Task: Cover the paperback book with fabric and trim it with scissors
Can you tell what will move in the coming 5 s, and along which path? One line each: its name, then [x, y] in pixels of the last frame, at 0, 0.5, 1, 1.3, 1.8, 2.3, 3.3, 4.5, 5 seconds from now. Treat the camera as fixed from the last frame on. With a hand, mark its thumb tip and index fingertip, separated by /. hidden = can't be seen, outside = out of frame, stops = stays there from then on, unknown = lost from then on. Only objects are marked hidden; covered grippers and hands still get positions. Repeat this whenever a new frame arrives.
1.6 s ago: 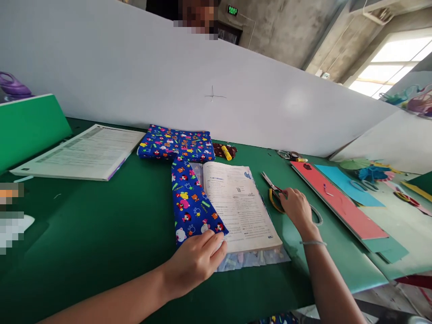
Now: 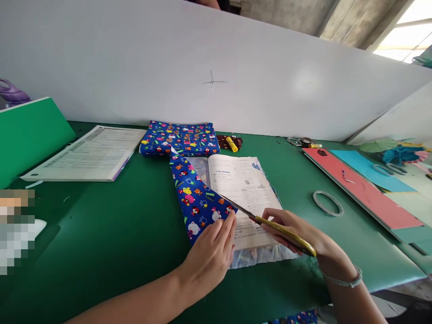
scissors with yellow and red handles: [267, 224] [228, 203] [239, 193] [232, 191] [244, 184] [245, 199] stops
blue cartoon-print fabric piece: [201, 201] [200, 198] [206, 216] [206, 216] [203, 213] stops
left hand: [234, 245]/[238, 221] [227, 239]/[235, 233] [211, 195]/[210, 192] [205, 195]/[201, 198] [196, 189]/[194, 193] stops
right hand: [260, 225]/[269, 230] [229, 214]/[232, 202] [230, 202]/[238, 195] [224, 200]/[231, 191] [237, 195]/[240, 183] [245, 209]/[248, 206] stops

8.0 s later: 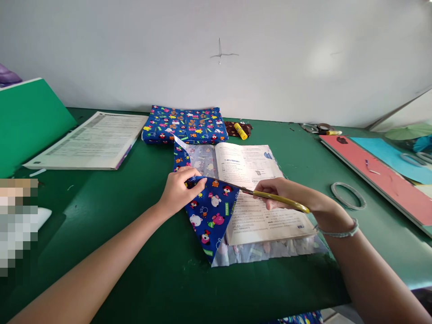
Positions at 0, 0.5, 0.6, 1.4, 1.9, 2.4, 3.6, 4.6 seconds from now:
scissors with yellow and red handles: [256, 193] [256, 192] [256, 192] [257, 185] [253, 193] [252, 194] [249, 176] [255, 185]
right hand: [259, 207]/[256, 201] [260, 207]/[258, 201] [260, 207]/[258, 201] [259, 198]/[254, 192] [257, 209]/[253, 198] [255, 211]/[252, 200] [239, 191]/[245, 179] [254, 198]/[254, 192]

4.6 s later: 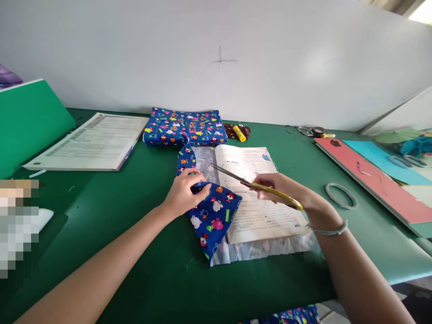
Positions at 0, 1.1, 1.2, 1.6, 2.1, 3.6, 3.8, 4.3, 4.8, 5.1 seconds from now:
scissors with yellow and red handles: [254, 185] [253, 193] [253, 193] [253, 193] [253, 193] [251, 179] [260, 173] [258, 187] [255, 189] [240, 187]
blue cartoon-print fabric piece: [212, 210] [211, 205] [211, 206] [212, 205] [211, 205] [227, 204] [227, 204] [224, 202] [214, 204] [217, 204]
left hand: [208, 184]/[205, 188] [206, 180]/[202, 185] [206, 179]/[202, 185] [206, 179]/[202, 185] [205, 179]/[202, 186] [208, 182]/[206, 186] [207, 181]/[206, 185] [206, 177]/[206, 180] [205, 174]/[203, 177] [208, 178]/[207, 179]
right hand: [254, 198]/[254, 192] [254, 205]/[257, 201] [254, 205]/[256, 201] [253, 204]/[255, 200] [253, 203]/[255, 201] [247, 187]/[252, 178] [255, 190]/[254, 176] [258, 201]/[257, 188] [255, 201]/[254, 196] [233, 205]/[237, 192]

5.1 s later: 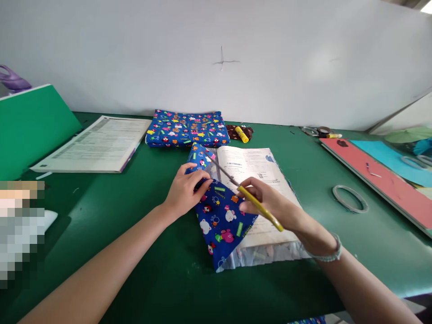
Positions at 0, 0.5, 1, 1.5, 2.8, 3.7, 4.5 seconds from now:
scissors with yellow and red handles: [243, 190] [246, 185] [255, 189] [252, 193] stops
left hand: [210, 180]/[209, 181] [208, 180]/[205, 181] [206, 178]/[203, 179] [204, 175]/[200, 178] [203, 175]/[199, 177] [207, 179]/[205, 180] [207, 179]/[205, 178]
right hand: [235, 208]/[240, 194] [241, 199]/[245, 188] [251, 202]/[255, 192] [250, 207]/[253, 198] [251, 208]/[254, 199] [252, 208]/[252, 191] [253, 209]/[254, 197]

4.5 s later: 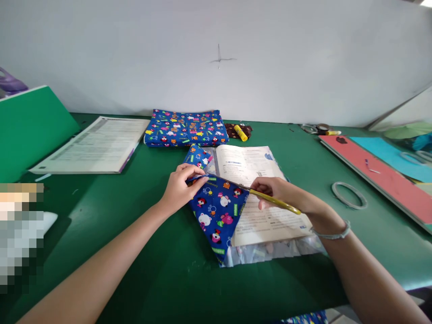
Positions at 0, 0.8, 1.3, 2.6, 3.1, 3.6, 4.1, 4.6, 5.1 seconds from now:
scissors with yellow and red handles: [251, 191] [250, 190] [251, 190] [242, 189] [239, 190] [239, 191] [240, 190] [240, 191] [245, 184]
right hand: [253, 207]/[253, 195] [251, 206]/[253, 197] [250, 205]/[252, 197] [246, 220]/[242, 184] [239, 216]/[238, 185] [239, 212]/[242, 189] [239, 210]/[243, 191] [239, 210]/[245, 192] [238, 207]/[241, 185]

